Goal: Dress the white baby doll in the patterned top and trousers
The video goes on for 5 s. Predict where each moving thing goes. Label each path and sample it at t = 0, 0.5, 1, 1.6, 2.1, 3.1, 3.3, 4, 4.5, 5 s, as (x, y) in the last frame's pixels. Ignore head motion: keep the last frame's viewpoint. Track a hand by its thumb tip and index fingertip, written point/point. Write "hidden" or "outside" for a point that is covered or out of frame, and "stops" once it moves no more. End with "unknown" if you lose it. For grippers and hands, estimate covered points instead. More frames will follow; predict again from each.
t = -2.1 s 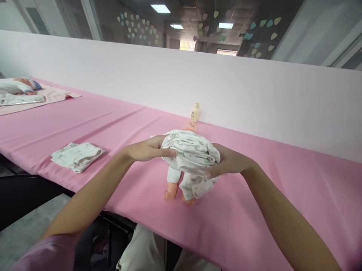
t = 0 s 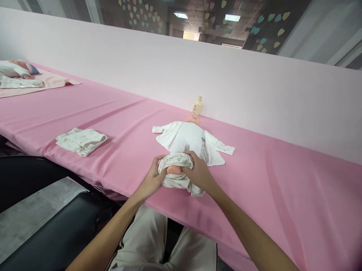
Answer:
white patterned baby trousers: (179, 170) (186, 168) (189, 169) (196, 164) (197, 162) (197, 162) (196, 166) (194, 168) (194, 163) (197, 162)
left hand: (170, 164)/(168, 157) (172, 158)/(176, 154) (194, 157)/(191, 154) (190, 161)/(197, 162) (193, 147)/(197, 152) (192, 167)/(200, 167) (193, 161)/(200, 163) (190, 160)/(195, 163) (183, 170)/(201, 165) (197, 163)/(200, 163)
right hand: (184, 167)/(182, 156) (193, 161)/(193, 160) (203, 161)/(202, 164) (205, 156)/(202, 160) (211, 165)/(200, 162) (206, 152)/(199, 156) (206, 167)/(197, 165) (209, 180)/(194, 170) (204, 168)/(195, 171) (205, 161)/(201, 163)

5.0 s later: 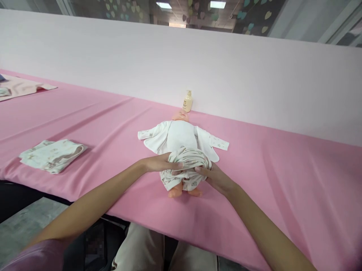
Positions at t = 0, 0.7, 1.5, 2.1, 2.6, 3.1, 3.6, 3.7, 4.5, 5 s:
white patterned baby trousers: (186, 167) (199, 190) (196, 191) (192, 175) (186, 169) (182, 170) (180, 156) (180, 159) (177, 159) (177, 161)
left hand: (186, 169)/(191, 166) (189, 182)/(185, 185) (187, 185)/(189, 180) (186, 170)/(188, 165) (174, 157)/(169, 161) (169, 155)/(174, 161) (173, 133)/(170, 130) (172, 134)/(167, 133) (171, 121)/(166, 127) (169, 127)/(172, 133)
right hand: (195, 165)/(191, 167) (208, 190)/(205, 184) (199, 190)/(195, 187) (201, 181)/(199, 170) (203, 150)/(205, 156) (196, 152)/(189, 157) (189, 133)/(192, 139) (190, 135)/(194, 142) (185, 123)/(187, 128) (192, 129)/(189, 133)

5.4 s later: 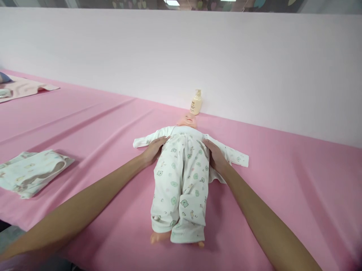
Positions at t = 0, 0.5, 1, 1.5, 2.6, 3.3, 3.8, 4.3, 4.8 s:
white patterned baby trousers: (181, 183) (181, 174) (180, 176) (180, 172) (174, 186) (182, 181) (181, 192) (181, 186) (181, 180)
left hand: (172, 137)/(172, 144) (171, 130)/(168, 134) (152, 201)/(152, 197) (150, 211)/(151, 212) (138, 243)/(131, 245) (173, 231)/(178, 228) (170, 252)/(168, 239) (180, 131)/(176, 131) (176, 125)/(175, 127)
right hand: (203, 139)/(201, 144) (198, 129)/(200, 135) (202, 217)/(200, 209) (179, 217)/(177, 216) (184, 251)/(185, 250) (206, 239)/(206, 245) (223, 249)/(225, 247) (198, 136)/(199, 136) (201, 130)/(202, 136)

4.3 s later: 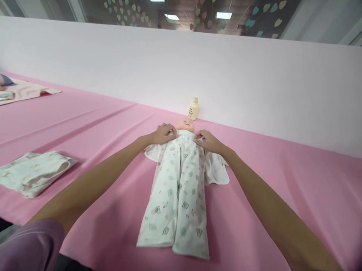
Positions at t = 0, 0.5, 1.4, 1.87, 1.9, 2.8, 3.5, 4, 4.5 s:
white patterned baby trousers: (178, 187) (178, 181) (180, 178) (179, 180) (179, 180) (178, 178) (176, 176) (174, 182) (174, 182)
left hand: (179, 135)/(175, 135) (175, 130)/(174, 131) (174, 149)/(169, 141) (176, 155)/(177, 143) (176, 155)/(177, 143) (169, 140)/(172, 138) (147, 229)/(152, 213) (135, 205)/(141, 202) (166, 162)/(165, 161)
right hand: (194, 140)/(195, 140) (198, 134)/(199, 140) (200, 154)/(195, 145) (201, 153)/(196, 147) (201, 153)/(196, 147) (204, 145)/(202, 142) (177, 224)/(175, 228) (208, 203)/(205, 199) (202, 182)/(202, 179)

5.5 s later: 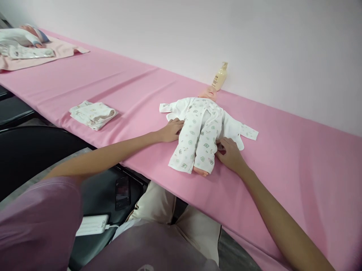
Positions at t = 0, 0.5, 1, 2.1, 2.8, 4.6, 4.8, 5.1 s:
white baby doll: (202, 116) (202, 116) (202, 116) (202, 116) (202, 116) (213, 115) stops
white patterned baby top: (231, 129) (233, 128) (245, 127) stops
left hand: (184, 135)/(185, 134) (181, 131)/(177, 133) (192, 102)/(189, 100) (212, 100)/(206, 100) (195, 110)/(193, 110) (208, 104)/(204, 110) (207, 104)/(201, 112) (208, 106)/(197, 114)
right hand: (215, 149)/(216, 146) (221, 144)/(222, 149) (221, 114)/(222, 111) (223, 103)/(231, 110) (235, 118)/(231, 117) (226, 115)/(224, 117) (226, 115)/(224, 120) (226, 121)/(232, 131)

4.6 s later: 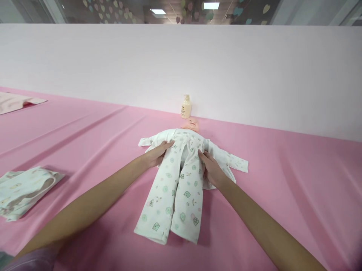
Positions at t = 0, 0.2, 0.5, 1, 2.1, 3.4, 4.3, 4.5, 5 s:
white patterned baby trousers: (176, 182) (176, 183) (175, 183) (177, 182) (178, 179) (181, 183) (181, 189) (181, 188) (181, 185)
white patterned baby top: (219, 161) (219, 161) (219, 161) (219, 161) (219, 167) (222, 169) stops
left hand: (176, 140)/(175, 145) (175, 141)/(172, 148) (176, 144)/(167, 153) (180, 144)/(183, 149) (154, 168)/(155, 166) (176, 235)/(179, 234) (180, 138)/(176, 137) (179, 139)/(174, 139) (174, 137)/(173, 138)
right hand: (197, 149)/(197, 149) (197, 150)/(197, 153) (198, 159)/(208, 168) (197, 150)/(193, 150) (225, 186)/(223, 181) (211, 242)/(214, 257) (201, 145)/(202, 145) (202, 143)/(204, 146) (204, 145)/(206, 150)

